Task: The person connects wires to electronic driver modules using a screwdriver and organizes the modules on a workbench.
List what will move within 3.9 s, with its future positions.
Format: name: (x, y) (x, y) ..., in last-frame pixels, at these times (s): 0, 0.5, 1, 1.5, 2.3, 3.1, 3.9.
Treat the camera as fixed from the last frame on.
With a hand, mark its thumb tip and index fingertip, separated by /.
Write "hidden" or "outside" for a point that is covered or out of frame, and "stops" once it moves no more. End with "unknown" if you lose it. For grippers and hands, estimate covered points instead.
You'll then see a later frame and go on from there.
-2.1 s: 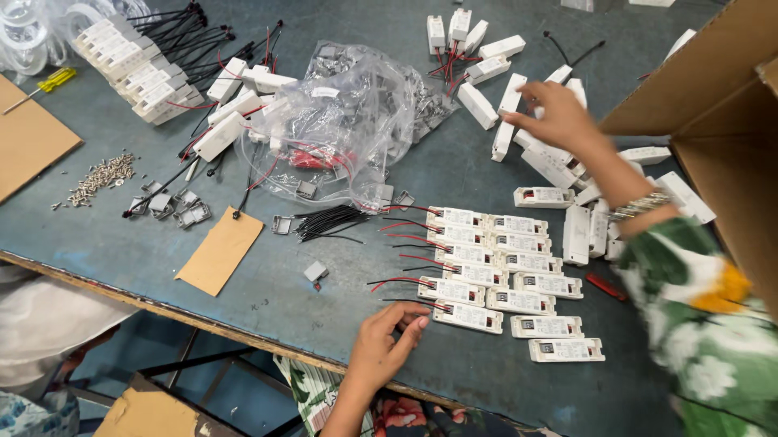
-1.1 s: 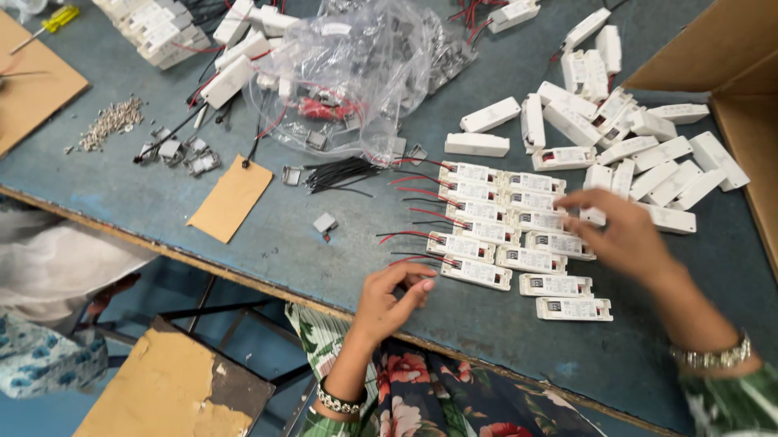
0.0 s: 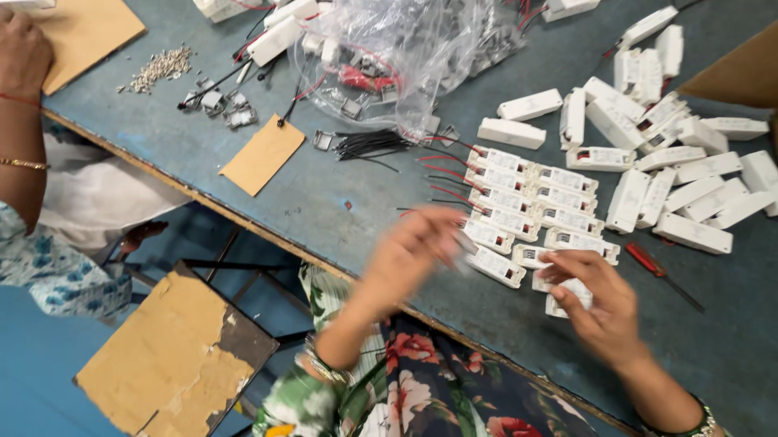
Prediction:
small grey plastic end cap: (464, 243) (523, 284) hidden hidden (533, 252) (486, 265) (497, 265)
left hand: (448, 248)/(456, 219) (513, 288)/(500, 271) (475, 256)/(473, 245) (465, 263)/(466, 254) (471, 264)/(471, 258) (471, 263)/(470, 259) (475, 271)/(473, 266)
right hand: (549, 292)/(549, 261) (541, 294)/(521, 278) (497, 292)/(498, 278) (543, 323)/(499, 302) (534, 269)/(525, 240) (487, 279)/(485, 254) (502, 278)/(506, 255)

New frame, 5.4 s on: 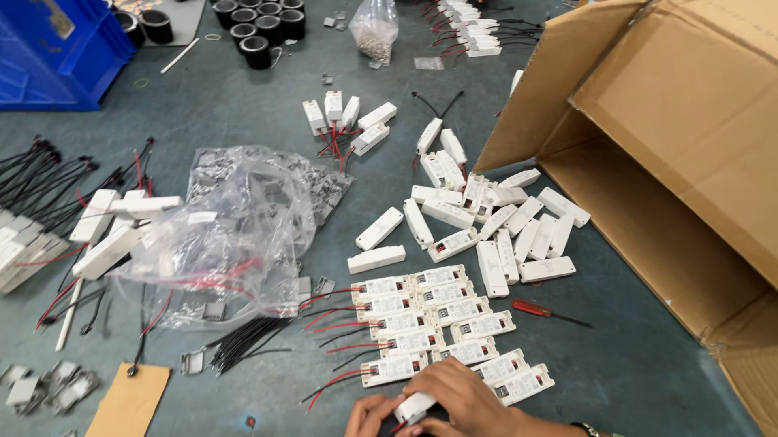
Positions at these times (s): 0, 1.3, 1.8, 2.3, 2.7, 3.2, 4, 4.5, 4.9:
white driver module with red and black wires: (428, 399) (427, 403) (440, 398) (433, 401) (431, 405) (437, 415) (434, 418) stops
small grey plastic end cap: (410, 412) (412, 413) (424, 408) (417, 414) (415, 417) (423, 423) (419, 427) stops
left hand: (419, 423)/(399, 401) (414, 422)/(400, 405) (410, 418)/(409, 410) (405, 417)/(405, 408) (407, 418)/(405, 410) (411, 422)/(410, 416) (404, 418)/(402, 416) (401, 424)/(401, 418) (405, 429)/(403, 424)
right hand: (422, 427)/(415, 390) (414, 433)/(413, 402) (422, 420)/(416, 387) (416, 419)/(415, 400) (415, 419)/(418, 407) (421, 436)/(422, 404) outside/(417, 418) outside/(419, 407) outside/(420, 414)

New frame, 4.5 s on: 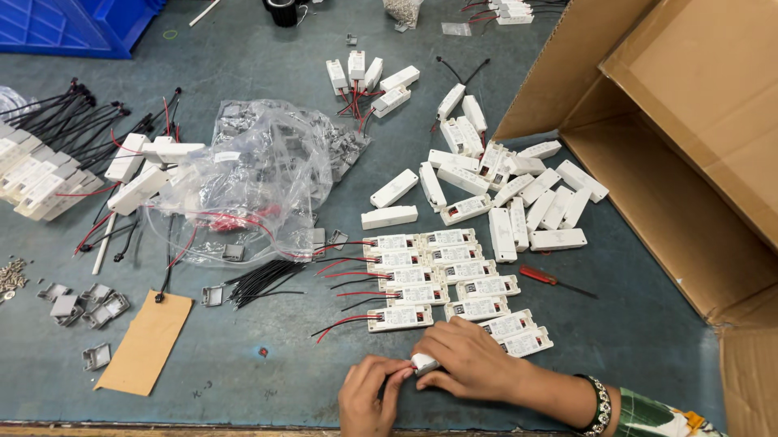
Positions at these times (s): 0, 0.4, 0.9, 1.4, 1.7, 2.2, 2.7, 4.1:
white driver module with red and black wires: (438, 358) (437, 361) (434, 360) (438, 302) (406, 147) (401, 130) stops
small grey plastic end cap: (422, 363) (423, 366) (419, 367) (418, 305) (391, 151) (391, 139) stops
white driver module without wires: (394, 188) (394, 188) (394, 188) (394, 188) (394, 188) (388, 196) (392, 206) (395, 192)
left hand: (403, 370)/(404, 364) (407, 374)/(405, 369) (405, 376)/(403, 372) (377, 365)/(373, 341) (381, 361)/(378, 345) (383, 356)/(384, 346) (393, 359)/(393, 351) (399, 358)/(400, 351)
right hand: (421, 389)/(422, 356) (420, 389)/(422, 361) (414, 385)/(414, 361) (431, 326)/(419, 292) (400, 155)/(398, 129) (412, 201)/(395, 189) (407, 212)/(398, 194) (459, 121)/(456, 114)

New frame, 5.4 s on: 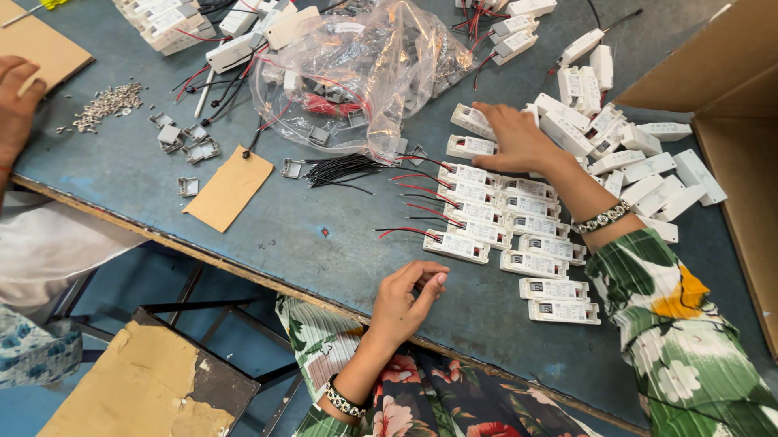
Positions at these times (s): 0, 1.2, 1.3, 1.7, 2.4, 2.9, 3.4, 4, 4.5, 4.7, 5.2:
small grey plastic end cap: hidden hidden hidden hidden hidden hidden (481, 281) (471, 284) (513, 231) (483, 201) (448, 199)
white driver module without wires: (472, 148) (624, 208) stops
white driver module without wires: (475, 121) (638, 190) stops
left hand: (442, 276)/(443, 272) (311, 202)/(313, 197) (314, 180)/(312, 174) (392, 166)/(399, 130) (414, 171)/(428, 151) (406, 140)/(397, 112) (464, 280)/(477, 269) (458, 276)/(466, 285) (441, 271)/(431, 245) (432, 262)/(430, 237) (438, 273)/(435, 256)
right hand: (478, 159)/(480, 103) (592, 229)/(621, 191) (573, 251)/(592, 215) (555, 294)/(559, 269) (539, 298)/(541, 283) (555, 289)/(554, 278) (489, 289)/(474, 264) (480, 307)/(481, 281) (509, 247)/(512, 221) (477, 216)/(484, 187) (444, 214)/(448, 187)

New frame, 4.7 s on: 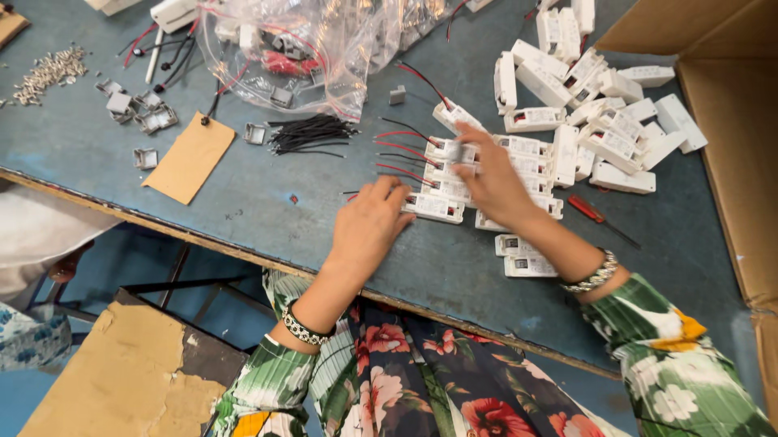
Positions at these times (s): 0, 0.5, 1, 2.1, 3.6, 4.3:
white driver module with red and black wires: (433, 208) (437, 214) (440, 225) (444, 231) (439, 232) (447, 235)
small grey plastic end cap: (459, 153) (425, 152) (426, 179) (422, 228) (421, 231) (428, 234)
white driver module with red and black wires: (449, 189) (442, 187) (433, 183) stops
white driver module with red and black wires: (447, 171) (441, 170) (433, 163) stops
left hand: (410, 220)/(406, 194) (416, 230)/(412, 213) (420, 242)/(416, 223) (414, 236)/(409, 229) (415, 237)/(410, 233) (415, 241)/(410, 238)
right hand: (455, 169)/(460, 138) (422, 170)/(424, 141) (427, 198)/(421, 166) (434, 246)/(427, 220) (438, 247)/(435, 225) (441, 248)/(431, 219)

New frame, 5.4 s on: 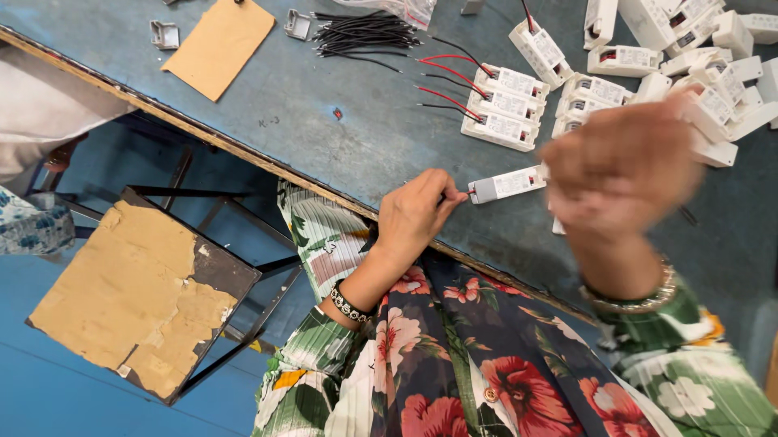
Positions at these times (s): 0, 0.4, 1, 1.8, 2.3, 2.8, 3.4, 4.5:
white driver module with red and black wires: (507, 185) (505, 184) (497, 188) outside outside stops
small grey plastic end cap: (483, 191) (481, 190) (475, 186) outside outside stops
small grey plastic end cap: hidden hidden hidden hidden (408, 193) (466, 171) (525, 135) (476, 107)
white driver module with red and black wires: (541, 52) (541, 52) (541, 52) (541, 52) (510, 61) (498, 122) (498, 122) (468, 114)
left hand: (465, 198)/(445, 195) (462, 196)/(444, 193) (390, 160)/(389, 160) (417, 170)/(412, 168) (430, 180)/(424, 179) (414, 157)/(467, 133) (479, 115)/(478, 91) (456, 110)/(452, 106)
right hand: (546, 127)/(540, 171) (608, 90)/(589, 153) (496, 203)/(488, 171) outside (514, 84)/(511, 54) (500, 196)/(498, 164) (524, 154)/(523, 120) (475, 122)/(469, 94)

